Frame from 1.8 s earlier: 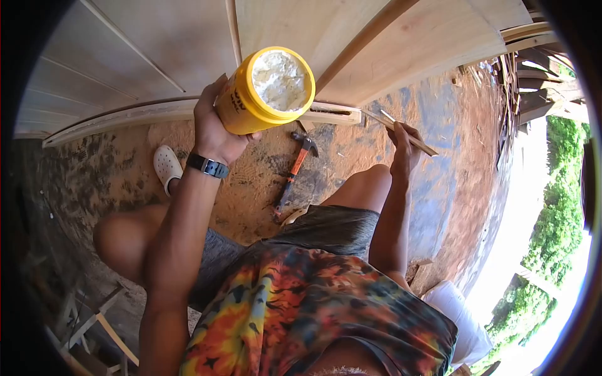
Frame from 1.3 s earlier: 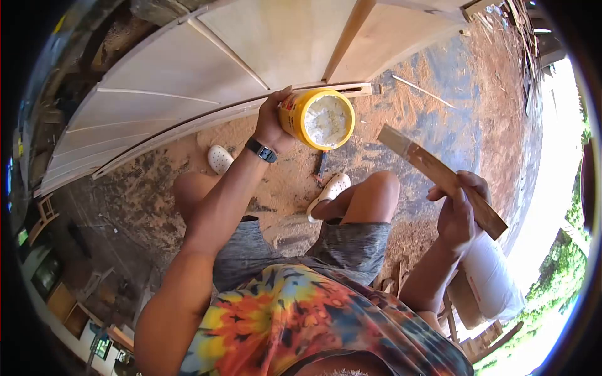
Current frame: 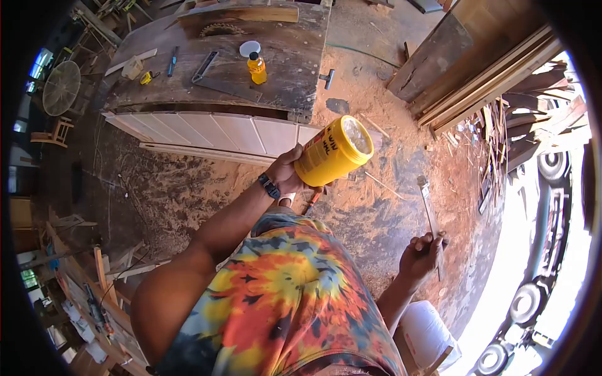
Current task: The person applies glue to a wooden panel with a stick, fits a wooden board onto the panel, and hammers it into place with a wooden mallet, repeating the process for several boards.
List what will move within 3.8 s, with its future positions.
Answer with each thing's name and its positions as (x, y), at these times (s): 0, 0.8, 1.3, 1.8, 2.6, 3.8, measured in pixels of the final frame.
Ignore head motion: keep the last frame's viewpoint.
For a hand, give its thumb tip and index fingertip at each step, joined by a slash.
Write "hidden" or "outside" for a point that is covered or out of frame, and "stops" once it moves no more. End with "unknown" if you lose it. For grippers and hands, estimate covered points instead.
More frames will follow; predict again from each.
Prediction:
yellow glue tub: (334, 151) (314, 80) (291, 68) stops
flat wooden glue stick: (433, 226) (407, 181) (377, 186) (371, 175) (362, 158) (361, 154)
left hand: (297, 138)/(332, 149) (315, 89)/(319, 78) (300, 80)/(286, 64) (314, 149)/(321, 132) (328, 136)/(326, 130) (328, 133)/(326, 133)
right hand: (440, 241)/(442, 229) (404, 200)/(417, 177) (376, 189)/(381, 182) (366, 181)/(370, 177) (354, 164)/(360, 159) (355, 161)/(360, 158)

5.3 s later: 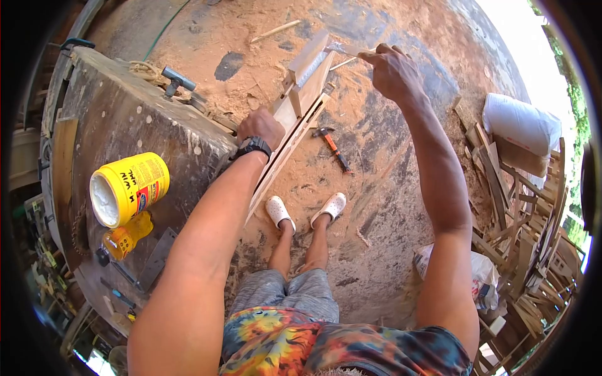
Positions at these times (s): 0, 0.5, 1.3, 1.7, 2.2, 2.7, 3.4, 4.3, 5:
flat wooden glue stick: (365, 55) (366, 49) (365, 61) (377, 60) (374, 57) (366, 73) (348, 71) (323, 99) (372, 73)
right hand: (384, 66)/(363, 54) (387, 59)/(365, 47) (386, 72)/(367, 62) (396, 71)/(376, 62) (392, 68)/(372, 59) (379, 85)/(370, 71) (362, 87)/(353, 71) (341, 119)/(331, 100) (384, 87)/(376, 72)

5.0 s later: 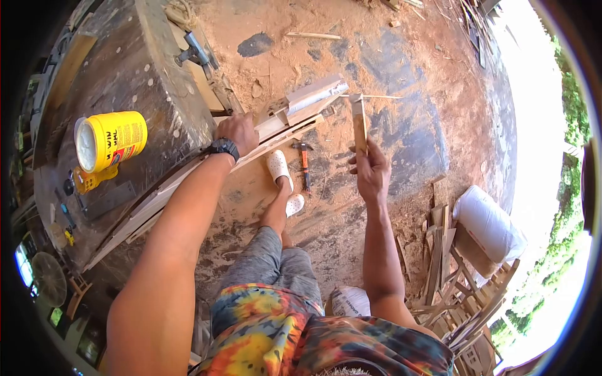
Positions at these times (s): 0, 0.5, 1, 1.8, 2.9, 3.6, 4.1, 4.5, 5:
flat wooden glue stick: (360, 133) (385, 67) (325, 58) (282, 70) (313, 62) (313, 62) (279, 74) (295, 68) (312, 52)
left hand: (254, 131)/(245, 123) (255, 130)/(248, 120) (256, 135)/(247, 128) (259, 141)/(245, 133) (259, 144)/(243, 132) (255, 142)/(241, 131) (252, 131)/(243, 132) stops
right hand: (362, 151)/(364, 134) (395, 78)/(388, 66) (336, 54)/(321, 56) (284, 60)/(277, 68) (318, 58)/(308, 63) (314, 60)/(314, 62) (280, 60)/(273, 70) (296, 54)/(290, 65) (318, 42)/(310, 51)

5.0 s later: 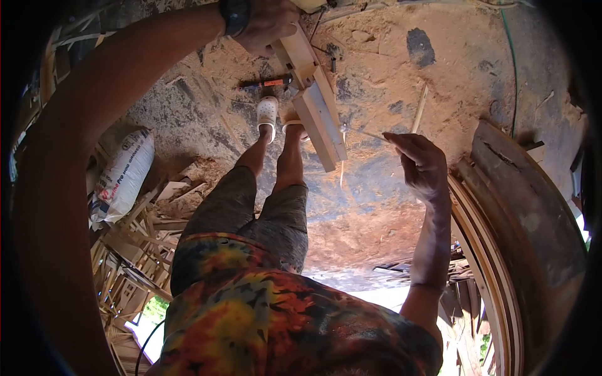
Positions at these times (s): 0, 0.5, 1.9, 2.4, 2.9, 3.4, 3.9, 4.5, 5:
flat wooden glue stick: (382, 138) (373, 90) (363, 97) (380, 148) (392, 155) (394, 157) (385, 162) (347, 189) (343, 170)
right hand: (396, 148)/(383, 137) (389, 98)/(369, 84) (386, 99)/(368, 93) (393, 152)/(379, 144) (397, 157)/(384, 154) (400, 158)/(387, 158) (396, 176)/(388, 164) (355, 213)/(353, 189) (350, 207)/(350, 171)

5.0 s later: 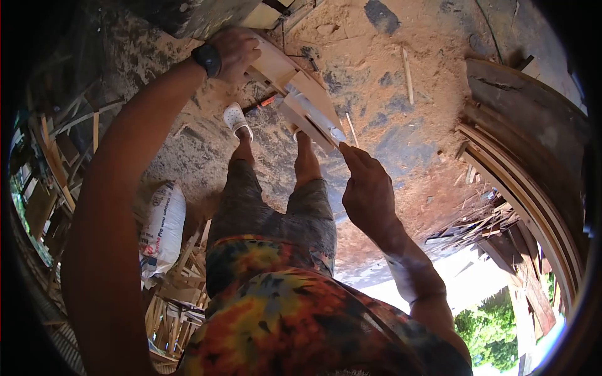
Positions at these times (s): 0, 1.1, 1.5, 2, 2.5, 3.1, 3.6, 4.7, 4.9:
flat wooden glue stick: (339, 147) hidden hidden (365, 166) (345, 158) (291, 125) (301, 194) (300, 137) (285, 120)
left hand: (246, 74)/(248, 55) (257, 80)/(259, 71) (252, 75)/(257, 68) (251, 71)/(258, 58) (250, 75)/(255, 58) (250, 72)/(254, 59) (252, 72)/(257, 57) (241, 68)/(247, 58) (240, 68)/(247, 57)

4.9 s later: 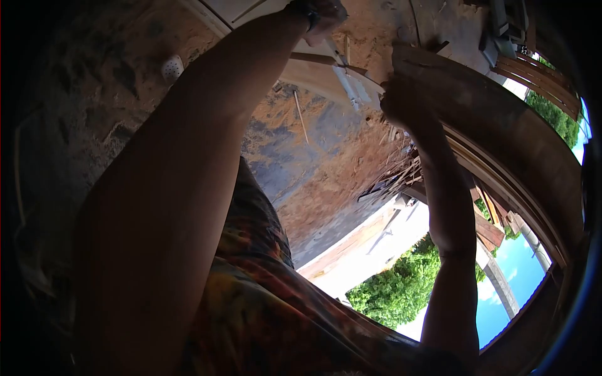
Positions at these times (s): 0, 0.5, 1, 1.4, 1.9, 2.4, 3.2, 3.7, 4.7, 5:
flat wooden glue stick: (373, 83) (389, 109) (360, 98) (385, 124) (394, 135) (384, 109) (374, 114) (361, 130) (393, 139) (387, 112)
right hand: (387, 100)/(390, 96) (400, 125)/(400, 124) (369, 118)/(367, 106) (392, 144)/(389, 133) (398, 154)/(397, 139) (368, 121)/(385, 108) (378, 113)/(379, 104) (351, 146)/(361, 126) (399, 143)/(393, 130) (379, 127)/(392, 113)

